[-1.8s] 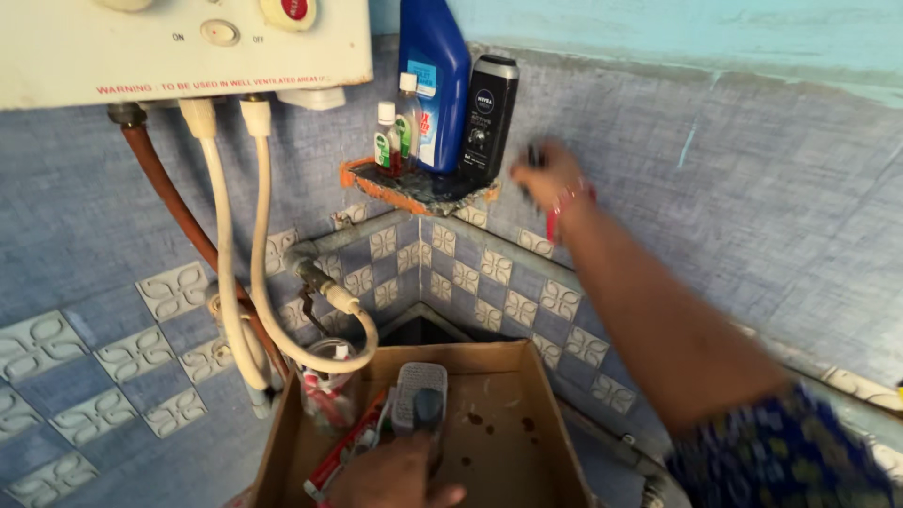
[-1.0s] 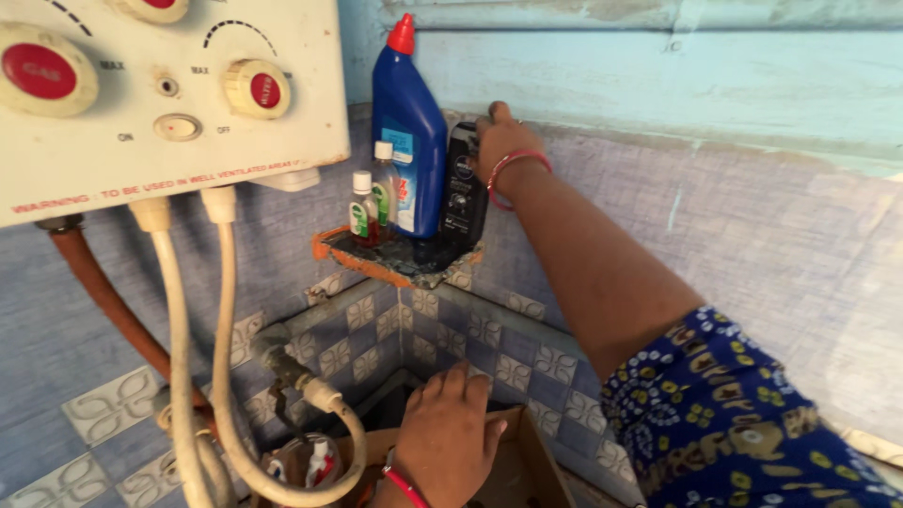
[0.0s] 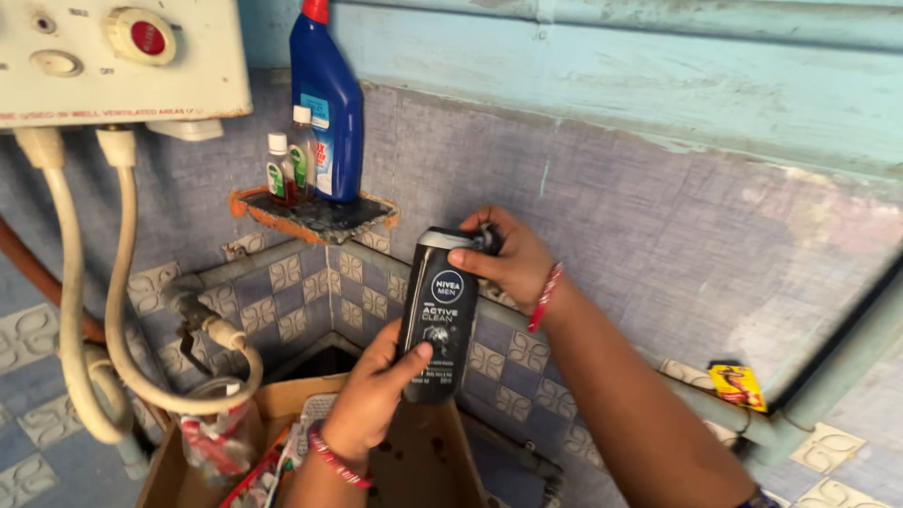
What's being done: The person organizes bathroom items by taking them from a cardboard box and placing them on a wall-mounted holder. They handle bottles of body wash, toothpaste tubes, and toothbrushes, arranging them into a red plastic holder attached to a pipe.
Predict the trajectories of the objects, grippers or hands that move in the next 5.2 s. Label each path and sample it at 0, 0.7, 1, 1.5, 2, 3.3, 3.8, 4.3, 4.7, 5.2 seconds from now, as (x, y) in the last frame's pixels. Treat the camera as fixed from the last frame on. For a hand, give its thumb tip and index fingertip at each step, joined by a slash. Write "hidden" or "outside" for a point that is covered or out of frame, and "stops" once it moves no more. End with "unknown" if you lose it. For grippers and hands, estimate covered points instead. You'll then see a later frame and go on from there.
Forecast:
black Nivea body wash bottle: (439, 317) (454, 341) (432, 304) (438, 314) (453, 328) (445, 372) (444, 381) (400, 341) (405, 340) (403, 334)
small dark cleaning rag: (487, 240) (443, 268) (453, 262) (471, 252) (488, 241) hidden (444, 276) (455, 364) (438, 305) (434, 295)
left hand: (429, 347)/(432, 320) (431, 340)/(437, 339) (403, 336)/(417, 336) (415, 337)/(423, 330) (430, 339)/(430, 313) (399, 337)/(455, 336) (450, 374)/(457, 340) (381, 317)/(393, 310) (387, 318)/(390, 309) (388, 314)/(384, 300)
right hand: (455, 257)/(467, 230) (450, 291)/(438, 275) (432, 363)/(415, 336) (450, 320)/(429, 286) (484, 265)/(479, 231) (445, 321)/(441, 278) (457, 279)/(440, 277) (457, 366)/(442, 341) (441, 320)/(429, 324) (439, 313)/(423, 303)

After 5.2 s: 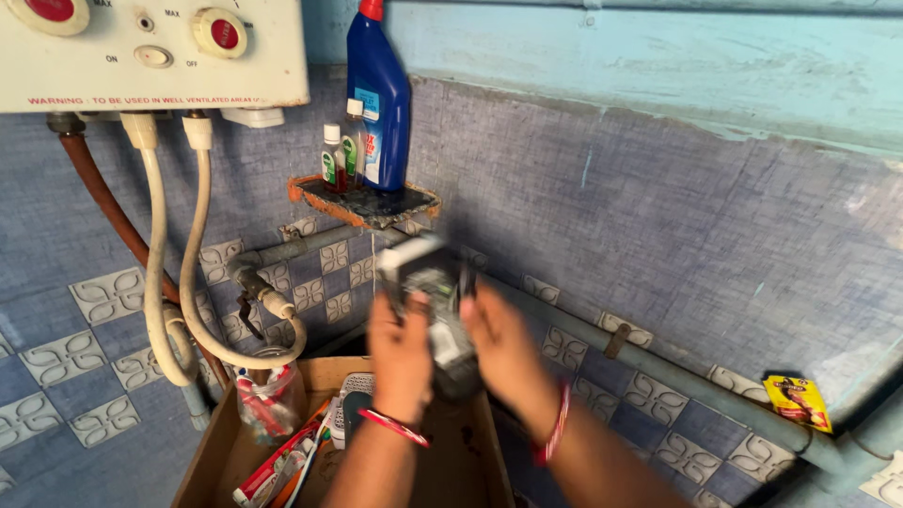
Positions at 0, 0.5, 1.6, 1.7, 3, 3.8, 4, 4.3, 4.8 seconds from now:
black Nivea body wash bottle: (435, 316) (440, 295) (482, 297) (481, 289) (474, 304) (471, 304) (475, 325) (458, 328) (486, 359)
small dark cleaning rag: (467, 284) (503, 291) (457, 331) (450, 337) (532, 266) (493, 332) (515, 304) (465, 349) (513, 257)
left hand: (423, 299)/(420, 286) (397, 286)/(364, 252) (454, 314)/(435, 292) (440, 307)/(427, 292) (415, 311)/(416, 299) (440, 312)/(436, 286) (465, 340)/(457, 310) (447, 334)/(443, 314) (469, 357)/(456, 327)
right hand: (470, 300)/(457, 291) (508, 293)/(498, 283) (501, 307)/(502, 281) (466, 344)/(467, 308) (550, 261)/(527, 278) (468, 332)/(481, 291) (479, 309)/(499, 281) (455, 357)/(463, 296) (503, 255)/(490, 261)

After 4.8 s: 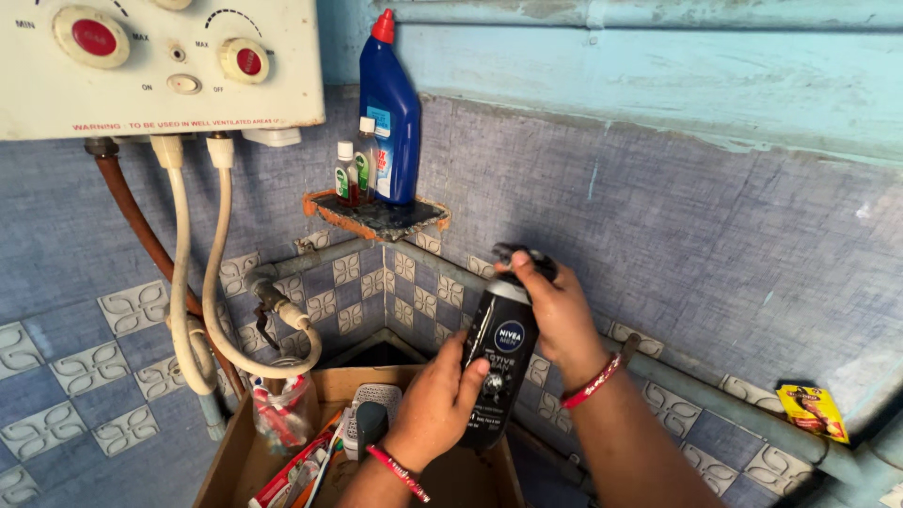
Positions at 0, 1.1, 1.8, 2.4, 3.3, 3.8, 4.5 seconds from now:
black Nivea body wash bottle: (498, 361) (426, 278) (433, 159) (429, 154) (425, 157) (433, 158) (433, 158)
grey Dove bottle: (371, 429) (371, 429) hidden hidden hidden hidden (358, 415)
small dark cleaning rag: (523, 260) (454, 314) (445, 196) (437, 189) (438, 192) (464, 266) (440, 408)
left hand: (481, 360)/(468, 330) (426, 343)/(415, 316) (390, 371)/(397, 355) (405, 379)/(408, 365) (408, 384)/(410, 371) (376, 400)/(370, 378) (375, 419)/(358, 388)
right hand: (513, 258)/(500, 264) (422, 314)/(440, 291) (426, 201)/(447, 187) (422, 199)/(445, 185) (417, 201)/(444, 196) (443, 266)/(452, 271) (435, 381)/(431, 390)

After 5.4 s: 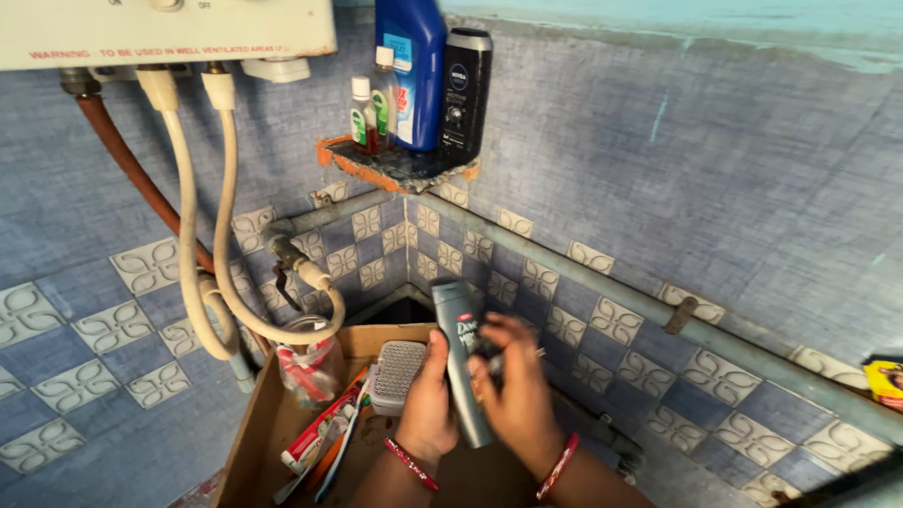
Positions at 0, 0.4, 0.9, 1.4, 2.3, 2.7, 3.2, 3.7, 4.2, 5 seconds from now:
grey Dove bottle: (464, 363) (489, 369) (472, 352) (484, 367) (502, 390) (510, 392) (512, 393) (477, 365) (503, 363) (479, 362)
small dark cleaning rag: (488, 347) (489, 358) (490, 373) (492, 392) (509, 342) (525, 312) (532, 314) (513, 375) (487, 397) (502, 456)
left hand: (430, 336)/(465, 331) (447, 329)/(496, 325) (432, 321)/(493, 334) (451, 333)/(496, 340) (467, 350)/(503, 338) (527, 387)/(511, 337) (534, 391)/(519, 337) (451, 331)/(469, 308) (462, 339)/(487, 314) (434, 327)/(485, 324)
right hand: (468, 370)/(488, 330) (489, 345)/(469, 304) (486, 427)/(463, 385) (485, 399)/(481, 379) (495, 350)/(487, 325) (508, 326)/(508, 296) (523, 326)/(518, 292) (511, 392)/(523, 340) (495, 437)/(484, 380) (514, 476)/(498, 431)

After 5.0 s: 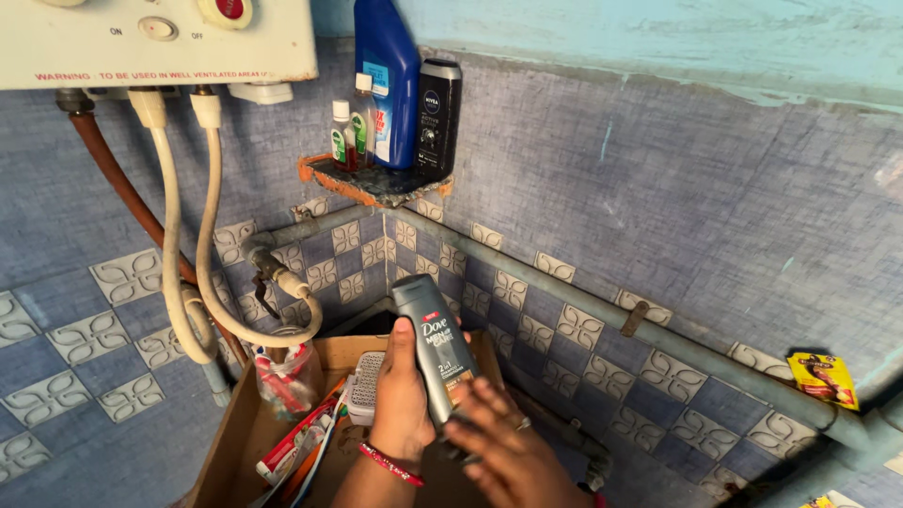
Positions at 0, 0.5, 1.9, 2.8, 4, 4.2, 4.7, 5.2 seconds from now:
grey Dove bottle: (439, 356) (461, 345) (469, 366) (484, 372) (446, 353) (443, 356) (443, 358) (421, 362)
small dark cleaning rag: (459, 440) (490, 399) (470, 324) (502, 274) (484, 405) (490, 409) (483, 407) (456, 412)
left hand: (397, 323)/(445, 321) (458, 336)/(431, 303) (444, 346)/(467, 335) (480, 350)/(468, 311) (422, 325)/(396, 313) (416, 324)/(398, 316) (398, 348)/(375, 308) (369, 316)/(376, 306)
right hand: (470, 458)/(455, 418) (486, 425)/(494, 369) (482, 345)/(485, 298) (503, 301)/(480, 291) (504, 360)/(488, 365) (501, 363)/(487, 366) (500, 353)/(488, 364) (450, 425)/(465, 366)

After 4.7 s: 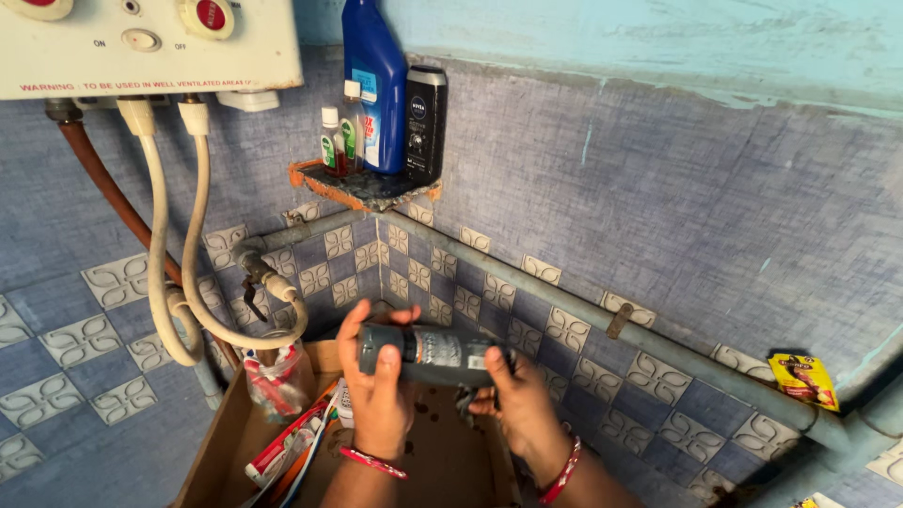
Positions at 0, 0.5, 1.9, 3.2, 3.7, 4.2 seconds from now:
grey Dove bottle: (435, 354) (414, 359) (423, 361) (447, 333) (448, 329) (495, 357)
small dark cleaning rag: (476, 404) (447, 407) (467, 453) (477, 424) (509, 376) (525, 304)
left hand: (388, 342)/(367, 304) (362, 313)/(370, 304) (374, 307)/(392, 313) (453, 357)/(412, 320) (457, 356)/(421, 303) (487, 413)/(474, 328)
right hand: (492, 350)/(481, 362) (441, 420)/(456, 362) (460, 454)/(450, 413) (491, 370)/(465, 377) (501, 355)/(497, 356) (504, 301)/(512, 306)

